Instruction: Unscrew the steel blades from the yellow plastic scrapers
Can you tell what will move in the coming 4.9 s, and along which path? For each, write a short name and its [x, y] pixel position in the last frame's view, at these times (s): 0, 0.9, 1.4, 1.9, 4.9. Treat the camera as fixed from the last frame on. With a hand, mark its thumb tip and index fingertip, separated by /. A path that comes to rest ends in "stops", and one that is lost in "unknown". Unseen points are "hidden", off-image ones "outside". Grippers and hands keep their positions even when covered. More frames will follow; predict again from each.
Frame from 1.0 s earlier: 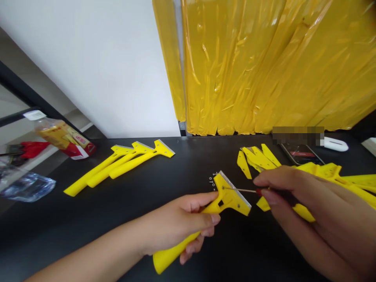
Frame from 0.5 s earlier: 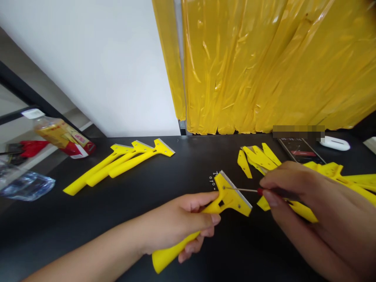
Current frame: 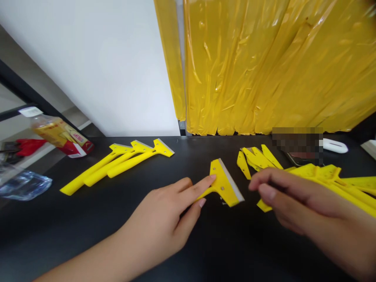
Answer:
yellow plastic scraper: [199, 196] [194, 196] [192, 188] [192, 188] hidden
yellow clamp plate with steel blade: [227, 182] [227, 177] [243, 166] [254, 158] hidden
yellow plastic scraper: [140, 159] [140, 159] [140, 159] [140, 159] [209, 206]
steel scraper blade: [167, 145] [167, 145] [167, 145] [167, 145] [230, 164]
left hand: [202, 202]/[217, 178] [199, 201]/[206, 176] [189, 200]/[215, 184] [190, 198]/[218, 182] [226, 186]/[221, 191]

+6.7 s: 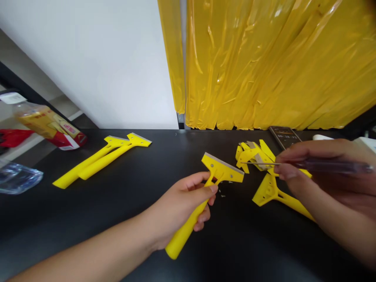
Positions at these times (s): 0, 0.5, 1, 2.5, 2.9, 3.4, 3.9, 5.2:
small red-handled screwdriver: [308, 165] [277, 172] [274, 171] hidden [265, 174] [270, 175] [269, 178] [270, 179]
right hand: [275, 168]/[283, 159] [264, 174]/[265, 170] [262, 177]/[263, 169] unknown

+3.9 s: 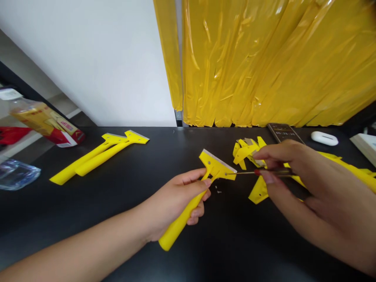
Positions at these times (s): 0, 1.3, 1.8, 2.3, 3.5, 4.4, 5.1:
small red-handled screwdriver: [263, 172] [265, 174] [263, 173] [256, 168] [262, 178] stops
yellow plastic scraper: [195, 199] [196, 199] [196, 200] [197, 202] [200, 209] stops
steel scraper blade: [220, 161] [221, 161] [223, 163] [225, 165] [232, 176] [241, 188] [241, 188]
left hand: [217, 182]/[214, 181] [216, 182]/[213, 183] [217, 183]/[214, 185] [219, 186]/[217, 192] [223, 194]/[221, 203] [222, 192]/[223, 197] [220, 192]/[221, 195]
right hand: [264, 175]/[254, 163] [260, 174]/[256, 165] [262, 178]/[259, 169] [257, 170]/[252, 162] [259, 178]/[253, 160] [258, 181]/[252, 158] [261, 185]/[255, 167]

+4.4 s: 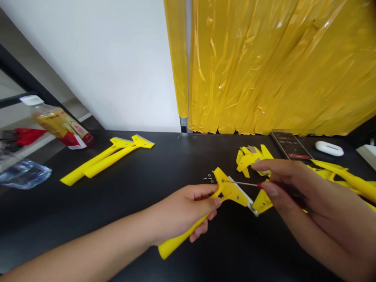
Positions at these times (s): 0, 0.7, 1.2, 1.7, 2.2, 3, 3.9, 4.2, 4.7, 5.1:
yellow plastic scraper: [202, 216] [201, 216] [202, 216] [202, 216] [201, 216] [194, 197] [199, 189] stops
steel scraper blade: [246, 197] [246, 197] [246, 197] [246, 197] [250, 203] [258, 161] stops
bare yellow scraper handle without blade: hidden hidden hidden [304, 217] [304, 217] [304, 217] hidden hidden hidden [301, 232]
left hand: [226, 200]/[226, 205] [224, 199]/[225, 202] [224, 199]/[223, 205] [225, 200]/[217, 207] [226, 200]/[217, 207] [217, 181]/[212, 187] [205, 191]/[209, 170] [200, 192]/[209, 172] [204, 188]/[210, 170] [205, 186]/[210, 169]
right hand: [262, 190]/[256, 166] [265, 194]/[258, 176] [261, 183]/[254, 177] unknown

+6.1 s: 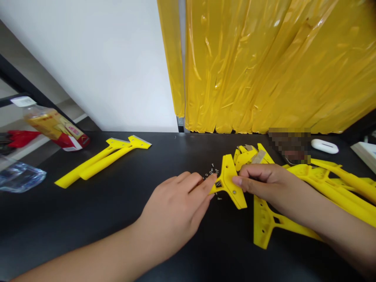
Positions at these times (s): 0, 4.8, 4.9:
yellow plastic scraper: [112, 157] [185, 178] [189, 178]
left hand: [209, 196]/[218, 179] [202, 177]/[199, 160] [205, 178]/[203, 162]
right hand: [230, 177]/[253, 193] [276, 171]/[267, 164] [274, 168]/[266, 163]

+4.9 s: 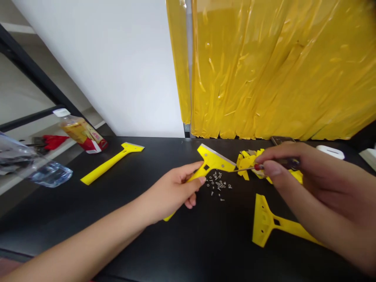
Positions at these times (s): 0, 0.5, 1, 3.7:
small red-handled screwdriver: [261, 167] [254, 173] [249, 177] hidden
yellow plastic scraper: [195, 177] [197, 188] [196, 189] [203, 209]
left hand: [209, 179]/[208, 165] [212, 188]/[217, 174] [213, 190]/[217, 176] [220, 197]/[222, 197]
right hand: [267, 169]/[259, 165] [253, 173]/[251, 175] [252, 182]/[252, 182] unknown

